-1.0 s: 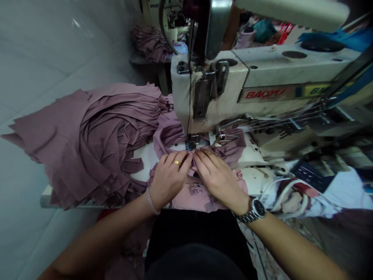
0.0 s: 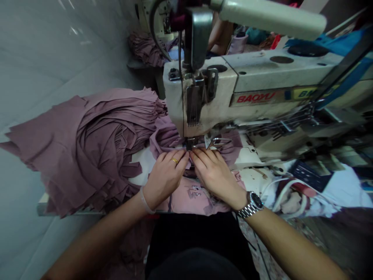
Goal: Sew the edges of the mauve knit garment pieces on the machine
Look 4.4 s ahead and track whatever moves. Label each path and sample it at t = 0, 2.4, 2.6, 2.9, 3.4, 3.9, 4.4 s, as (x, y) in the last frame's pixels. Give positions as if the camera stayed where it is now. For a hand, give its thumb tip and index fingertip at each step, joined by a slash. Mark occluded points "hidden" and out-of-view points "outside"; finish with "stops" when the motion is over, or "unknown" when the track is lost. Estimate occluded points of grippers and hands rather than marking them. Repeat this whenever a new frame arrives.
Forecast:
mauve knit garment piece: hidden (161, 134) (162, 130) (168, 143) (162, 142) stops
left hand: (183, 166)/(189, 155) (124, 145)/(118, 149) (126, 135)/(121, 141) (181, 168)/(191, 159) (185, 172)/(191, 157) stops
right hand: (197, 166)/(191, 154) (277, 151)/(276, 150) (278, 155)/(267, 151) (212, 166)/(201, 157) (204, 169)/(197, 159) (200, 174)/(192, 163) (198, 172)/(192, 160)

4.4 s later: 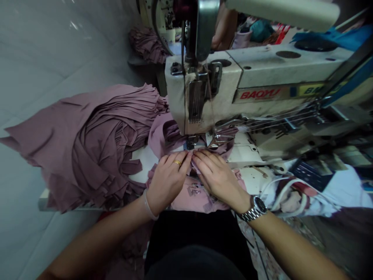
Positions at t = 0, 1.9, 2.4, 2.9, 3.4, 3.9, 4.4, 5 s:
mauve knit garment piece: (162, 140) (164, 127) (164, 127) (164, 127) hidden hidden hidden hidden
mauve knit garment piece: hidden (79, 112) (116, 104) (163, 125) (163, 141) (167, 142) stops
left hand: (185, 167)/(192, 154) (139, 91)/(135, 87) unknown

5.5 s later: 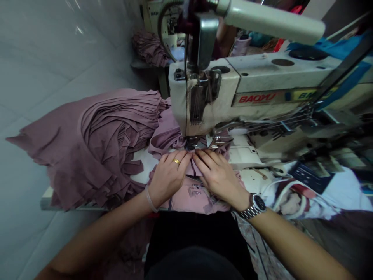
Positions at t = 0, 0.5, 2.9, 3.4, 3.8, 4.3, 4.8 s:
mauve knit garment piece: hidden hidden hidden (166, 133) (167, 142) (171, 148) (169, 145)

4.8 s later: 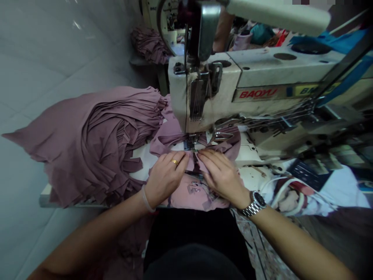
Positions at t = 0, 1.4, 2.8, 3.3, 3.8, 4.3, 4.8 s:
mauve knit garment piece: (169, 142) (170, 141) (166, 133) (166, 133) (166, 133) hidden hidden
mauve knit garment piece: hidden hidden (76, 112) (118, 106) (162, 123) (159, 131) (163, 135)
left hand: (184, 166)/(191, 155) (185, 164)/(191, 157) (143, 95)/(136, 92) (170, 86)/(170, 91) (130, 134)/(136, 129) (132, 131)/(129, 134) (125, 138)/(119, 144)
right hand: (204, 169)/(197, 156) (198, 163)/(192, 155) unknown

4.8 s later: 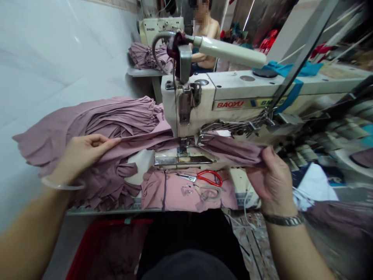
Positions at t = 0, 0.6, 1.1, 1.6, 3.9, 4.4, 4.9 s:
mauve knit garment piece: (157, 140) (161, 144) (160, 144) (160, 144) (157, 128) (157, 128) hidden
mauve knit garment piece: hidden hidden hidden hidden (86, 115) (123, 123) (157, 130)
left hand: (122, 143)/(116, 149) (175, 169)/(179, 164) (176, 167)/(183, 156) (176, 166)/(183, 155) (147, 96)/(146, 99) unknown
right hand: (255, 153)/(242, 148) (199, 171)/(190, 161) (190, 166)/(185, 155) (189, 167)/(184, 156) unknown

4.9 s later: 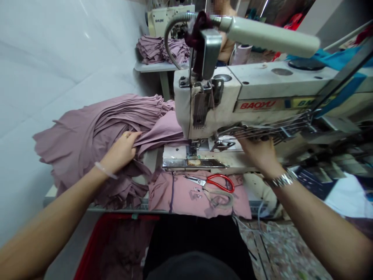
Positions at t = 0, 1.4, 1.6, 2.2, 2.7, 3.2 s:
mauve knit garment piece: (166, 130) (166, 140) stops
left hand: (133, 146)/(143, 133) (184, 172)/(194, 159) (185, 169)/(193, 156) stops
right hand: (236, 136)/(237, 131) (213, 174)/(203, 162) (211, 173)/(202, 159) (203, 172)/(196, 158) (203, 170)/(195, 157) (199, 169)/(194, 156)

